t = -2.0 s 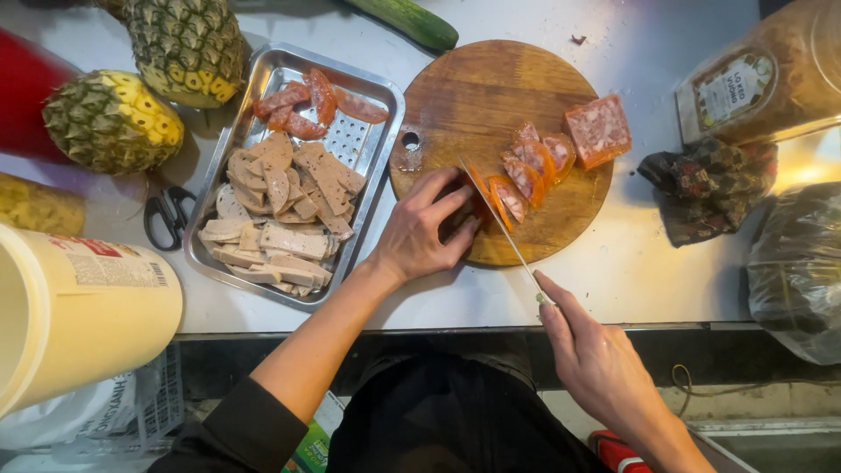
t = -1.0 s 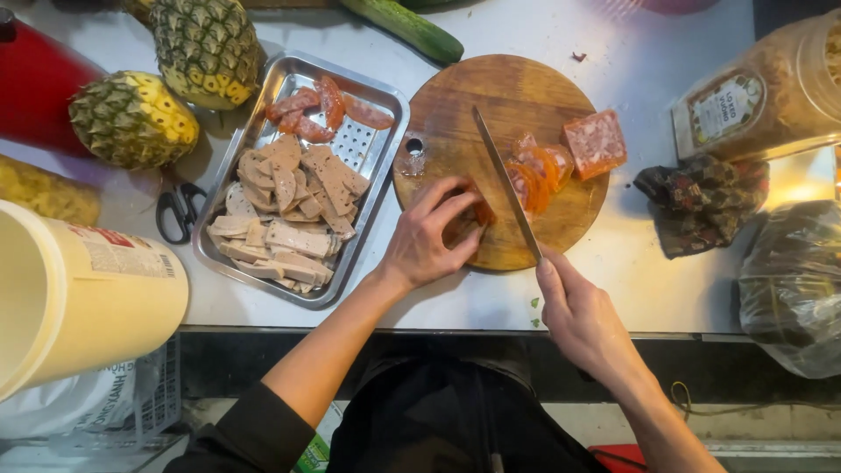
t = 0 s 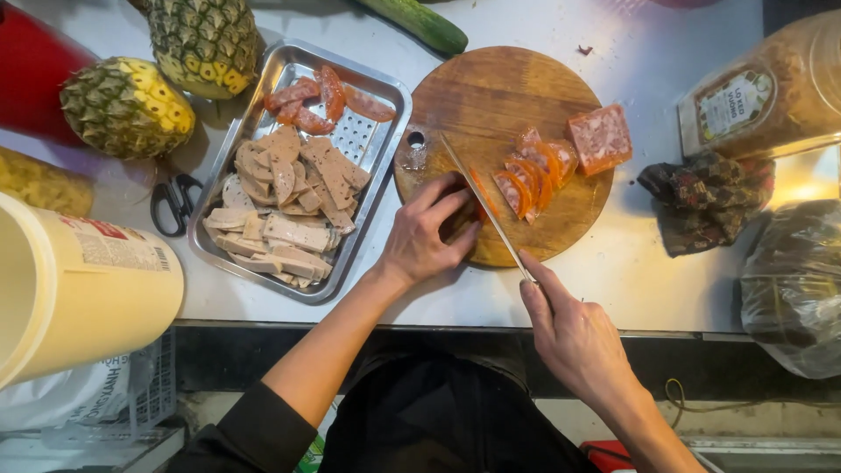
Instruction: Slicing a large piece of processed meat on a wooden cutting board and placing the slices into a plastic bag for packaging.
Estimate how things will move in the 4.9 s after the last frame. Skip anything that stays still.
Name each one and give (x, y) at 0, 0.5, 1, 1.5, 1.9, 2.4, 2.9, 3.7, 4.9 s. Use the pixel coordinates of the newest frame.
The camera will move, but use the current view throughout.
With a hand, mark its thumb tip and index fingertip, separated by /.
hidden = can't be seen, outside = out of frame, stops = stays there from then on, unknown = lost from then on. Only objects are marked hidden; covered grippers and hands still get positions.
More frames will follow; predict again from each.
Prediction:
kitchen knife with wooden handle: (502, 236) (506, 236) (512, 240) (506, 227) (516, 212) (507, 238) (498, 220) (516, 244) (538, 216)
sliced orange-rinded processed meat: (513, 189) (510, 190) (508, 190) (511, 189) (513, 188) (510, 190) (508, 188) (511, 188) (525, 174)
right hand: (527, 289)/(521, 253) (533, 288)/(521, 259) (542, 299)/(529, 268) (527, 271)/(518, 244) (543, 268)/(531, 240) (536, 297)/(525, 264) (523, 272)/(511, 243) (545, 304)/(534, 272) (558, 257)/(541, 237)

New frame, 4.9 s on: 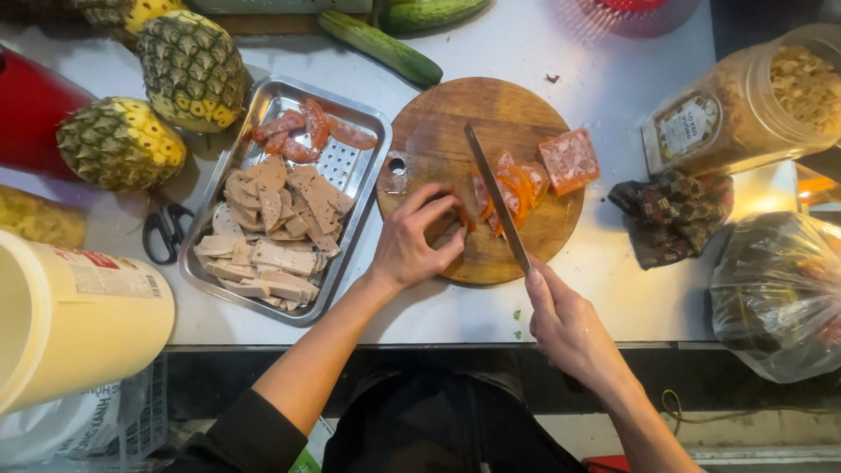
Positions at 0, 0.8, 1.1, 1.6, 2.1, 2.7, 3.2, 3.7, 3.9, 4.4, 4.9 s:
kitchen knife with wooden handle: (513, 234) (483, 242) (481, 237) (482, 241) (477, 229) (474, 214) (472, 208) (500, 257) (495, 247) (481, 225) (474, 212)
right hand: (532, 272)/(518, 253) (503, 280)/(491, 259) (501, 279)/(491, 256) (502, 287)/(494, 263) (494, 268)/(485, 243) (492, 249)/(486, 236) (489, 236)/(479, 229) (523, 295)/(510, 274) (517, 283)/(509, 264) (503, 258)/(494, 247) (495, 248)/(497, 235)

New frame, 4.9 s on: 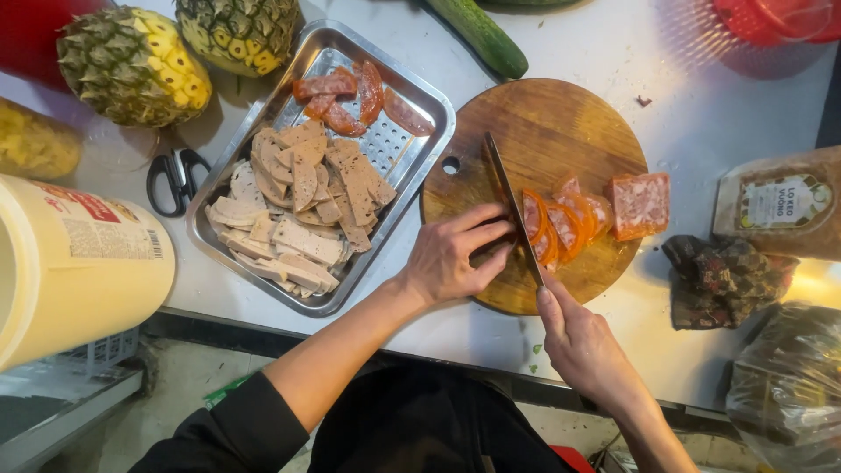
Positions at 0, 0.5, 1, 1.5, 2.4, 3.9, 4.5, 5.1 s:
kitchen knife with wooden handle: (526, 242) (541, 265) (605, 344) (564, 345) (535, 249) (539, 300) (543, 294) (539, 267)
sliced orange-rinded processed meat: (557, 223) (565, 228) (563, 241) (597, 237) (381, 111) (385, 128) stops
block of marbled processed meat: (640, 205) (640, 205) (640, 205) (640, 205) (640, 205) (508, 239) stops
left hand: (509, 251)/(512, 229) (512, 250)/(512, 224) (551, 258)/(545, 213) (621, 243)/(611, 209) (442, 141)/(433, 112) (515, 272)/(505, 243) (512, 266)/(505, 246) (507, 260)/(517, 233)
right hand: (544, 292)/(540, 269) (561, 308)/(546, 272) (618, 394)/(595, 421) (571, 371)/(545, 382) (554, 285)/(529, 304) (551, 364)/(560, 317) (554, 357)/(554, 313) (546, 319)/(544, 283)

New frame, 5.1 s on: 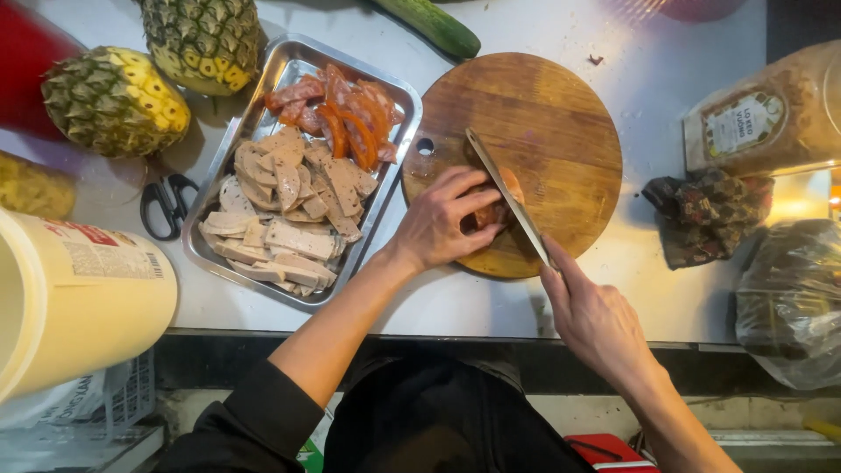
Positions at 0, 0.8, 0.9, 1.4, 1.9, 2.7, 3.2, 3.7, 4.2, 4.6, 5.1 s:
kitchen knife with wooden handle: (526, 223) (530, 251) (535, 257) (539, 256) (525, 229) (512, 218) (535, 249) (520, 237) (503, 211) (506, 210) (538, 222)
left hand: (497, 227)/(501, 199) (500, 229)/(489, 204) (502, 232)/(487, 209) (501, 233)/(495, 203) (494, 230)/(501, 200) (498, 229)/(492, 203) (494, 231)/(495, 198) (497, 235)/(489, 208) (500, 231)/(487, 209) (494, 233)/(491, 207) (495, 232)/(499, 197)
right hand: (541, 270)/(534, 240) (552, 308)/(552, 267) (559, 316)/(557, 272) (562, 313)/(560, 274) (542, 274)/(537, 243) (536, 272)/(533, 232) (560, 305)/(554, 262) (549, 293)/(540, 257) (529, 259)/(520, 227) (531, 259)/(523, 228) (567, 265)/(547, 241)

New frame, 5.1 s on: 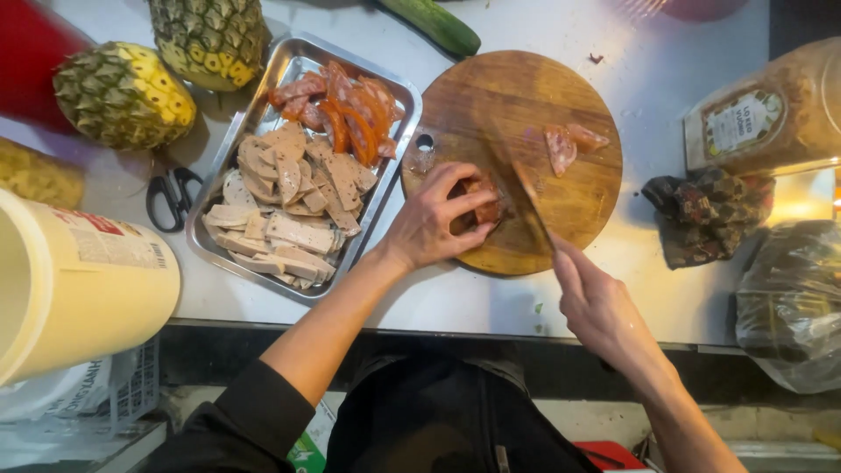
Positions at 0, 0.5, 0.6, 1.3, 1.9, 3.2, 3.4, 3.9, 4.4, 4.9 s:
kitchen knife with wooden handle: (534, 217) (519, 242) (503, 217) (522, 241) (513, 237) (511, 228) (507, 231) (520, 247) (519, 242) (536, 227)
left hand: (491, 228)/(496, 193) (492, 232)/(484, 205) (493, 230)/(487, 202) (487, 226)/(487, 200) (487, 230)/(482, 206) (489, 231)/(486, 202) (491, 233)/(478, 207) (488, 233)/(486, 197) stops
right hand: (562, 260)/(543, 237) (545, 298)/(541, 258) (526, 268)/(526, 230) (547, 291)/(539, 259) (540, 295)/(536, 255) (536, 275)/(524, 241) (536, 286)/(524, 251) (550, 302)/(538, 263) (545, 291)/(532, 261) (554, 270)/(539, 239)

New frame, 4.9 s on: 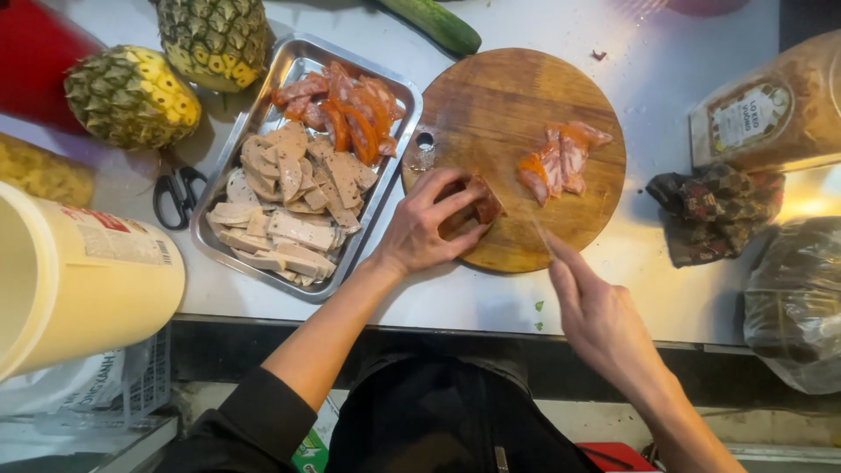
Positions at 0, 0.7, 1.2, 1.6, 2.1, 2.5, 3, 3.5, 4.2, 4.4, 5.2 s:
kitchen knife with wooden handle: (536, 223) (521, 247) (524, 246) (547, 208) (518, 237) (517, 248) (522, 260) (519, 252) (515, 244) (519, 255) (519, 245)
left hand: (485, 227)/(485, 198) (486, 232)/(482, 190) (487, 231)/(484, 196) (483, 228)/(488, 194) (497, 245)/(492, 202) (495, 242)/(492, 199) (499, 240)/(493, 206) (497, 238)/(492, 203) (494, 238)/(489, 197) (493, 238)/(489, 197) (490, 230)/(486, 199)
right hand: (554, 267)/(540, 235) (550, 299)/(539, 261) (549, 290)/(535, 261) (567, 256)/(551, 231) (545, 294)/(537, 259) (538, 302)/(534, 265) (547, 315)/(537, 284) (537, 296)/(529, 269) (535, 295)/(531, 258) (545, 310)/(534, 268) (538, 292)/(525, 261)

